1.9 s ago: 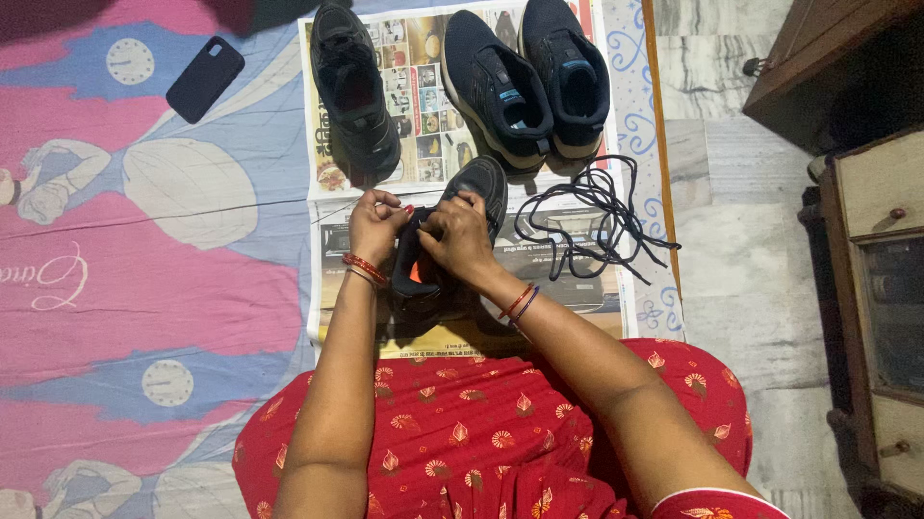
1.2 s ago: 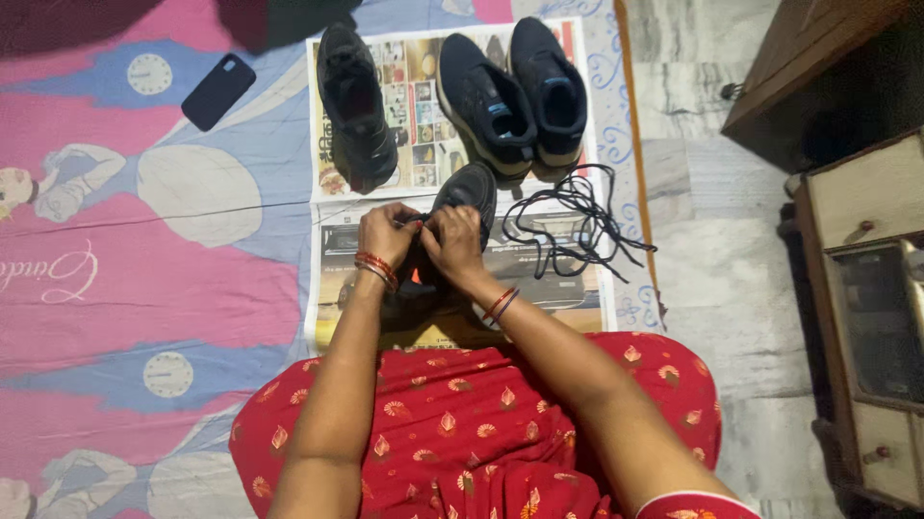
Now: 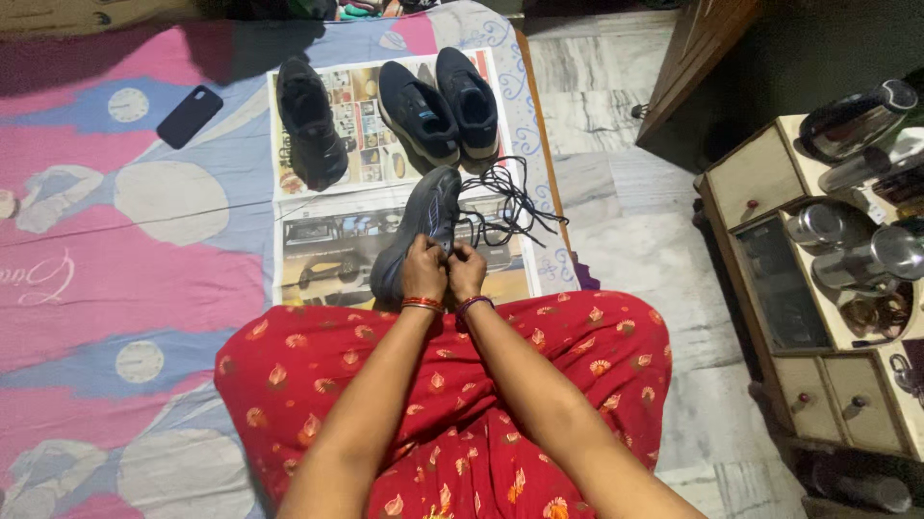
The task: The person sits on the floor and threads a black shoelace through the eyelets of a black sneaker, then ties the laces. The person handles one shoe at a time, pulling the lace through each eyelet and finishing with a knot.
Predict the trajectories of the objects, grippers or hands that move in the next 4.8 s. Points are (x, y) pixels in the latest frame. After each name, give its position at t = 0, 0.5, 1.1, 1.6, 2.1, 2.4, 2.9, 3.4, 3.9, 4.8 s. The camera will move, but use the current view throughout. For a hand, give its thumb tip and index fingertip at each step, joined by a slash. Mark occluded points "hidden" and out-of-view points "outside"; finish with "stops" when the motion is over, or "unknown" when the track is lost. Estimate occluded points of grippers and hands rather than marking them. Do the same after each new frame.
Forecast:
black sneaker: (419, 234) (434, 233) (445, 242) (444, 241) (432, 244) (431, 253) (446, 246) (449, 241) (440, 240) (423, 222)
black shoelace: (456, 235) (465, 239) (475, 247) (468, 244) (427, 234) (417, 241) (389, 249) (424, 237) (395, 235) (450, 243)
left hand: (439, 261)/(441, 259) (447, 277)/(453, 267) (461, 284)/(459, 266) (452, 258)/(446, 254) (378, 233)/(381, 231) (345, 224)/(348, 224) (253, 230)/(233, 217) (385, 230)/(397, 227) (344, 227)/(344, 215) (389, 232)/(379, 205)
right hand: (448, 249)/(447, 239) (459, 253)/(460, 247) (470, 264)/(469, 255) (458, 280)/(467, 246) (439, 281)/(486, 235) (454, 279)/(490, 229) (468, 274)/(493, 228) (468, 272)/(491, 231) (466, 271)/(471, 243) (467, 254)/(470, 255)

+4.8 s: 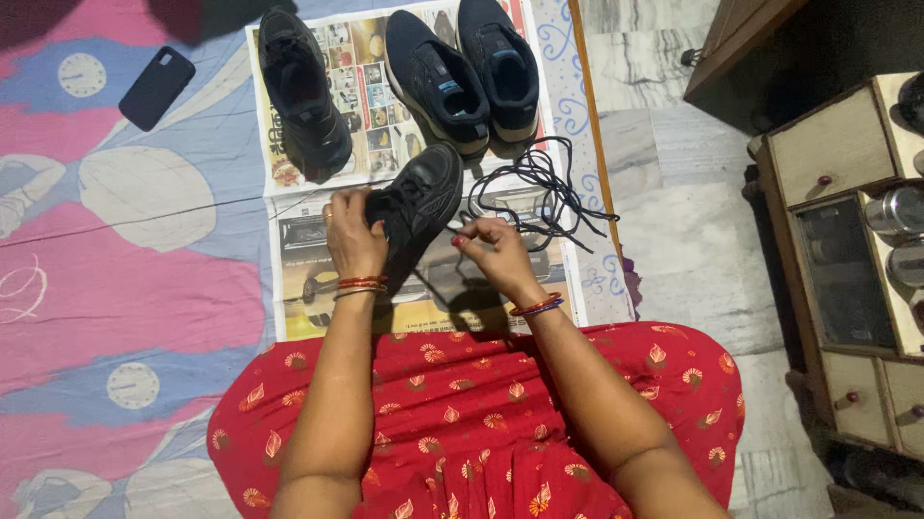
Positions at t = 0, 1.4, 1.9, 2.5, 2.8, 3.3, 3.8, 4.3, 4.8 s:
black sneaker: (413, 211) (438, 248) (434, 246) (434, 242) stops
black shoelace: (442, 231) (460, 233) (435, 248) (430, 251) (429, 251) (429, 250) (428, 251) (427, 249) (434, 245)
left hand: (378, 222)/(366, 194) (399, 239)/(403, 218) (412, 238)/(390, 221) (399, 242)/(390, 218) (400, 243)/(390, 218) (401, 241)/(390, 221) (401, 241)/(391, 220) (410, 237)/(394, 220) (423, 239)/(415, 237)
right hand: (459, 242)/(462, 243) (504, 201)/(496, 185) (448, 234)/(436, 223) (434, 238)/(434, 231) (436, 240)/(437, 230) (440, 245)/(433, 234) (433, 247)/(426, 236) (436, 244)/(427, 236) (440, 236)/(434, 229)

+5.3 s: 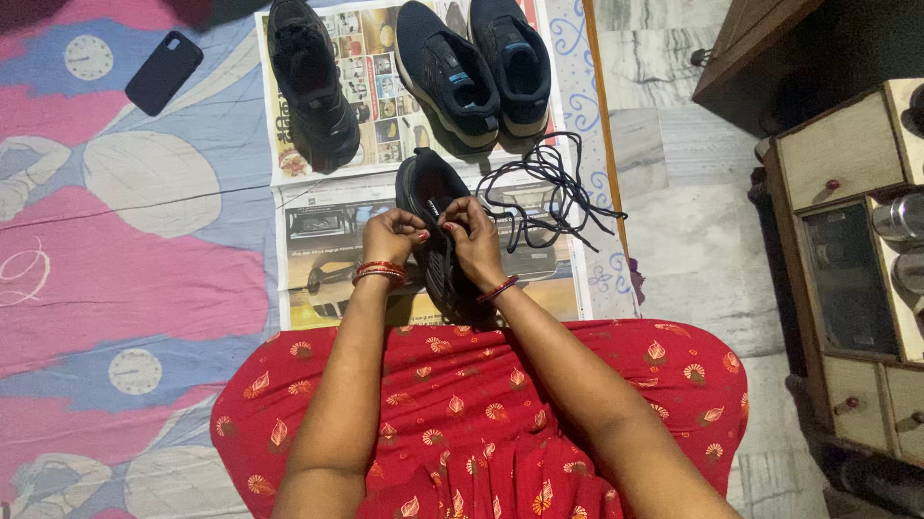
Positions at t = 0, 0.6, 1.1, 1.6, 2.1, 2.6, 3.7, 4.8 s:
black sneaker: (440, 234) (441, 229) (454, 224) (457, 245) (455, 256) (438, 211) (430, 214) (444, 214)
black shoelace: (440, 239) (437, 237) (445, 230) (470, 242) (470, 241) (448, 228) (430, 214) (436, 221)
left hand: (425, 235)/(419, 226) (424, 231)/(421, 227) (429, 236)/(422, 211) (438, 222)/(438, 215) (438, 227)/(440, 221) (405, 200)/(410, 192) (402, 204)/(399, 219) (422, 214)/(420, 216)
right hand: (447, 222)/(450, 211) (462, 231)/(449, 217) (460, 230)/(444, 215) (461, 222)/(462, 209) (457, 228)/(458, 213) (463, 226)/(451, 215) (437, 239)/(425, 226) (445, 218)/(444, 211)

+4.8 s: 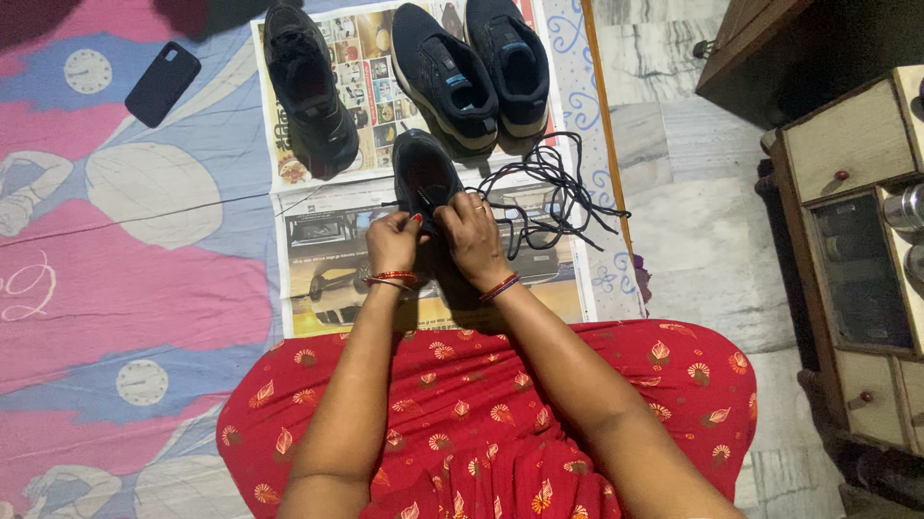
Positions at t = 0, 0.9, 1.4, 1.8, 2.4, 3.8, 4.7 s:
right hand: (441, 220)/(440, 213) (431, 213)/(427, 214) (427, 216)/(428, 213) (430, 219)/(427, 217) (431, 218)/(426, 214) (433, 213)/(429, 212) (440, 221)/(420, 192)

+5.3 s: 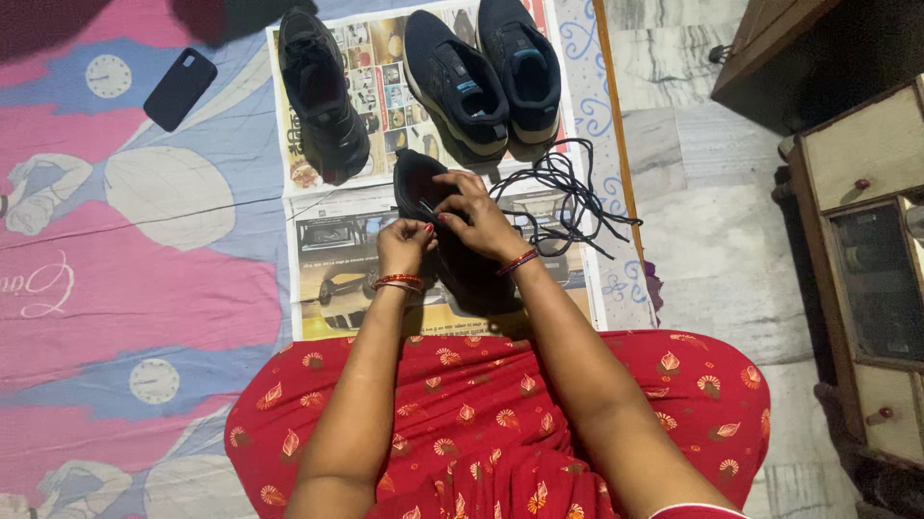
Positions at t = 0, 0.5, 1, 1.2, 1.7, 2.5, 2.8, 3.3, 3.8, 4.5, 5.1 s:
black sneaker: (448, 231) (443, 231) (440, 230) (439, 231) (438, 228) (432, 212) (462, 220) (453, 225) (424, 217) (421, 217) (418, 209)
black shoelace: (440, 234) (430, 230) (370, 218) (416, 226) (428, 226) (443, 214) (447, 195) (449, 210) (453, 197) (441, 210) (420, 205)
left hand: (429, 226)/(427, 229) (394, 226)/(393, 228) (261, 219)/(260, 221) (360, 196)/(351, 193) (395, 216)/(394, 208) (382, 194)/(376, 191) (428, 225)/(419, 207) (421, 225)/(420, 201) (386, 223)/(392, 202) (387, 223)/(383, 203) (391, 229)/(390, 219)
right hand: (440, 221)/(440, 216) (444, 216)/(445, 208) (453, 195)/(443, 192) (453, 193)/(442, 190) (449, 223)/(436, 191) (462, 211)/(457, 194) (459, 212)/(439, 197) (461, 197)/(451, 190) (517, 173)/(512, 173) (478, 193)/(476, 200) (430, 226)/(435, 222)

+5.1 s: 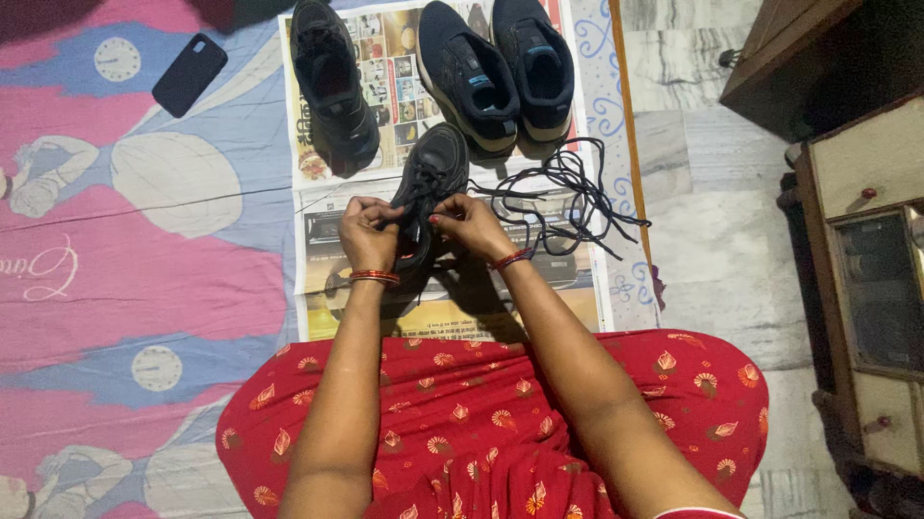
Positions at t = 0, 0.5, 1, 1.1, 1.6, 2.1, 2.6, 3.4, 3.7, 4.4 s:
black shoelace: (426, 199) (427, 199) (431, 193) (430, 193) (435, 198) (436, 202) (431, 201) (429, 186) (428, 187) (430, 179)
left hand: (396, 222)/(395, 212) (401, 224)/(397, 220) (402, 227)/(396, 209) (408, 229)/(402, 202) (425, 228)/(406, 200) (424, 215)/(410, 204) (392, 202)/(384, 205) (387, 186)/(387, 178) (427, 206)/(430, 185) (405, 209)/(400, 197)
right hand: (435, 220)/(440, 216) (423, 232)/(440, 215) (431, 241)/(442, 213) (438, 238)/(444, 210) (460, 203)/(463, 210) (470, 199)/(475, 208) (479, 199)/(481, 207) (484, 175)/(481, 184) (447, 212)/(449, 218) (553, 139)/(538, 134)

